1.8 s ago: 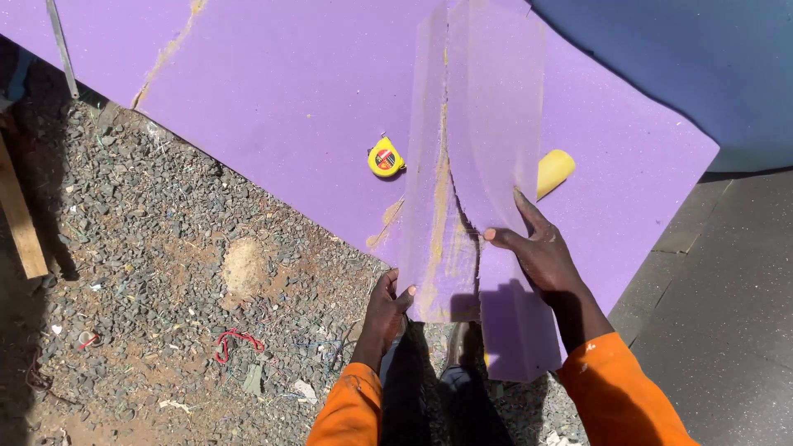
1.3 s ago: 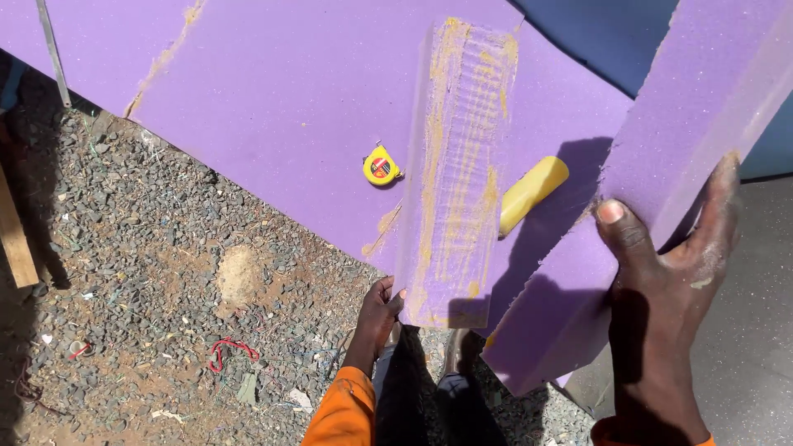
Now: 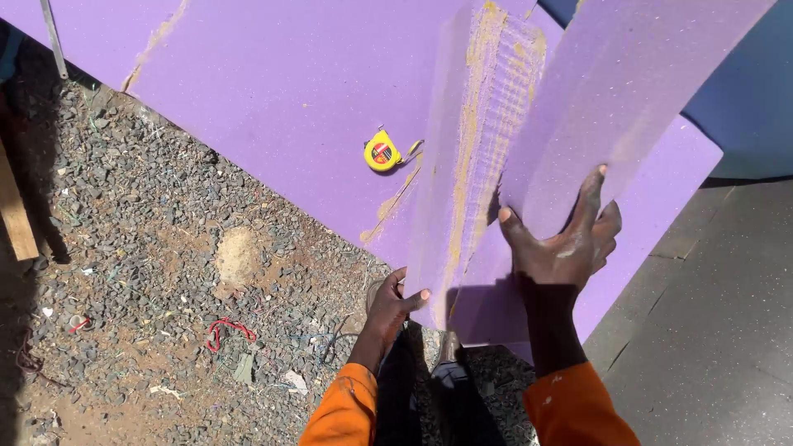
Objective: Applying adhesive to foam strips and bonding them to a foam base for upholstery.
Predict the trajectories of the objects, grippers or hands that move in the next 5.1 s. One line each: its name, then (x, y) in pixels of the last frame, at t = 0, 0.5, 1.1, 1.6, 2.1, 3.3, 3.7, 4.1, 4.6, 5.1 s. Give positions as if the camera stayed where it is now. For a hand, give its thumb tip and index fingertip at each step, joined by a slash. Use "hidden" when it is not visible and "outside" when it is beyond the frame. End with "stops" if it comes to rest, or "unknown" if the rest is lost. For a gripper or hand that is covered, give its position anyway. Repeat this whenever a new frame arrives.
thick purple laminated foam block: (468, 161) (451, 176) (483, 166) (391, 150) (427, 152) (420, 144) (439, 145) stops
thin purple foam strip: (595, 136) (525, 174) (642, 198) (560, 173) (493, 162) (528, 167) (527, 167) (510, 162) stops
left hand: (429, 298)/(416, 277) (417, 295)/(405, 269) (418, 289)/(406, 266) (385, 256)/(352, 231) (398, 265)/(359, 232) (386, 245)/(361, 218) (409, 249)/(373, 222) (411, 250)/(374, 223) (415, 251)/(375, 223) (418, 252)/(376, 222)
right hand: (495, 218)/(587, 180) (509, 227)/(537, 192) (599, 243)/(663, 206) (527, 200)/(585, 164) (493, 183)/(501, 159) (508, 261)/(510, 265) (485, 263)/(486, 268) (473, 268)/(484, 252) (454, 249)/(483, 233) (440, 284)/(490, 245)

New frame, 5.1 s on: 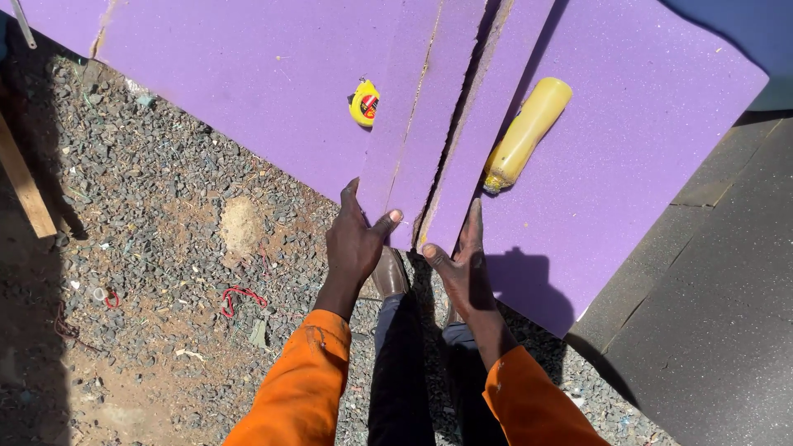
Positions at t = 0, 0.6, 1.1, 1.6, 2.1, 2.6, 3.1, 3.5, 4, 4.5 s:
thick purple laminated foam block: (419, 97) (425, 99) (424, 99) (426, 101) (431, 94) (434, 93) (430, 94) (437, 87) stops
left hand: (399, 212)/(356, 182) (412, 234)/(371, 176) (417, 232)/(384, 180) (418, 234)/(385, 179) (418, 218)/(384, 175) (437, 162)/(412, 109) (433, 163)/(407, 110) (438, 164)/(412, 109) (422, 156)/(410, 113) (431, 159)/(411, 113)
right hand: (421, 244)/(480, 200) (423, 253)/(474, 209) (427, 252)/(473, 212) (425, 241)/(472, 205) (457, 240)/(501, 200) (473, 167)/(495, 147) (467, 169)/(488, 146) (460, 156)/(492, 135) (464, 167)/(487, 150) (472, 161)/(492, 146)

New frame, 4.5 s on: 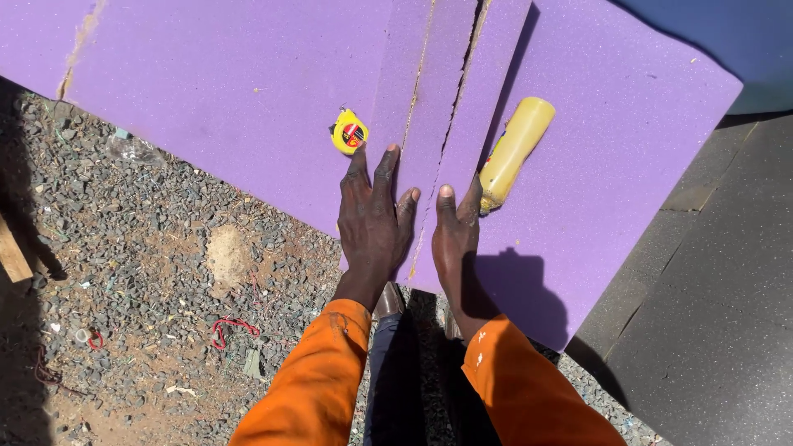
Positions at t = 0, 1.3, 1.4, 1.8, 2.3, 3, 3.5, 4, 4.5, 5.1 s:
thick purple laminated foam block: (411, 118) (425, 116) (423, 106) (420, 98) (421, 89) (420, 87) (418, 75) (419, 83) (417, 86) (417, 63)
thin purple foam strip: (471, 124) (477, 126) (478, 123) (473, 107) (476, 104) (477, 96) (482, 84) (477, 102) stops
left hand: (416, 190)/(392, 146) (449, 107)/(419, 46) (441, 109)/(418, 50) (436, 106)/(431, 58) (433, 100)/(431, 55) (430, 100)/(427, 51) (440, 105)/(431, 52) (448, 80)/(428, 43) outside outside
right hand: (458, 190)/(476, 172) (480, 106)/(511, 89) (485, 108)/(511, 95) (467, 100)/(496, 87) (482, 104)/(498, 91) (485, 113)/(497, 94) (466, 103)/(494, 89) (465, 107)/(495, 88) outside outside

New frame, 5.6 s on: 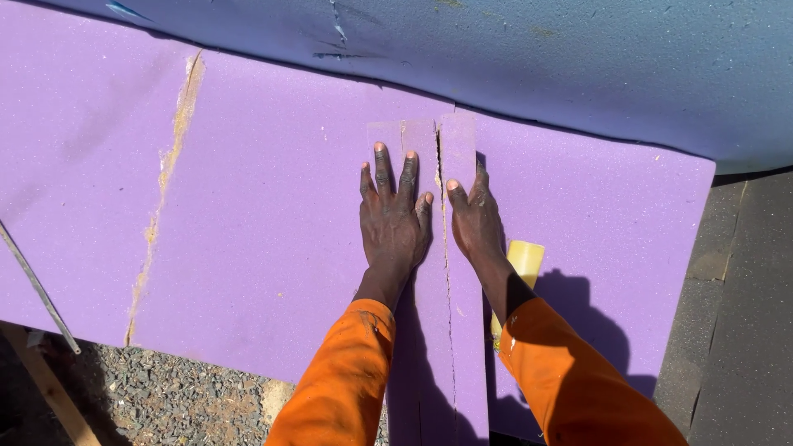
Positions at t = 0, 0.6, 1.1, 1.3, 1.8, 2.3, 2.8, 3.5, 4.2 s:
yellow glue bottle: (520, 273) (520, 273) (520, 273) (520, 273) (520, 273) (520, 273) (520, 273) (520, 273) (521, 295)
left hand: (427, 193)/(411, 157) (430, 194)/(429, 156) (429, 193)/(426, 156) (429, 193)/(426, 156) (430, 194)/(429, 156) (429, 192)/(409, 154) (426, 191)/(414, 153) (427, 191)/(412, 152) (436, 209)/(412, 173)
right hand: (455, 184)/(477, 165) (446, 181)/(469, 160) (457, 134)/(455, 126) (460, 132)/(456, 127) (438, 130)/(448, 117) (430, 154)/(468, 158) (431, 154)/(465, 158) (449, 216)/(474, 213) (494, 317)/(537, 286)

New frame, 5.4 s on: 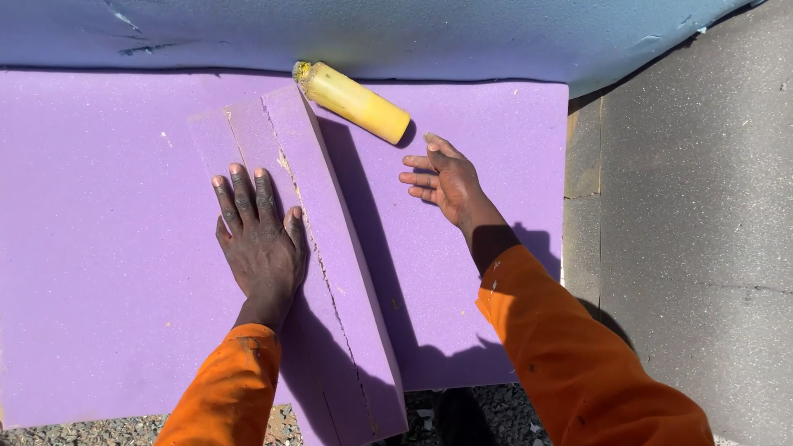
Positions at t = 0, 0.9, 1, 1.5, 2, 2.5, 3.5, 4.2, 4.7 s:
thick purple laminated foam block: (279, 273) (271, 267) (278, 273) (282, 271) (259, 278) (438, 239) hidden hidden hidden
thin purple foam strip: (344, 263) (344, 263) (347, 258) (344, 261) (345, 254) (507, 249) (473, 224) (464, 220) (460, 221)
left hand: (295, 206)/(262, 170) (274, 294)/(232, 290) (297, 325)/(249, 315) (287, 343)/(252, 318) (299, 363)/(296, 351) (422, 295)/(414, 276) (446, 274)/(422, 243) (443, 268)/(417, 239) (461, 186)/(428, 153)
right hand: (434, 147)/(428, 139) (404, 306)/(419, 265) (367, 344)/(391, 285) (359, 380)/(377, 306) (367, 399)/(396, 314) (451, 376)/(499, 323) (446, 224)/(473, 177) (441, 225)/(472, 176) (434, 105)/(463, 53)

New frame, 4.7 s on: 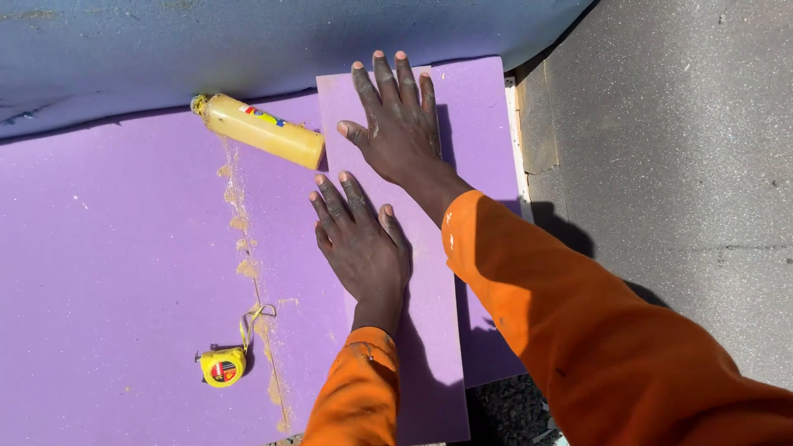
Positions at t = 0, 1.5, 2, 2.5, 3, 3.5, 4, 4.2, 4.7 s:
thin purple foam strip: (390, 242) (398, 238) (399, 202) (393, 209) (392, 238) (394, 237) (382, 244) (383, 242) (375, 251)
left hand: (385, 204)/(342, 175) (391, 281)/(348, 251) (388, 288)/(360, 257) (387, 287)/(357, 258) (395, 335)/(355, 303) (386, 328)/(349, 297) (374, 370)/(338, 342) (373, 371)/(342, 347) (356, 364)/(360, 384)
right hand: (342, 121)/(359, 60) (371, 205)/(394, 158) (374, 251)/(400, 199) (369, 248)/(396, 198) (401, 307)/(414, 262) (395, 300)/(410, 257) (408, 381)/(430, 337) (404, 384)/(428, 343) (454, 338)/(461, 298)

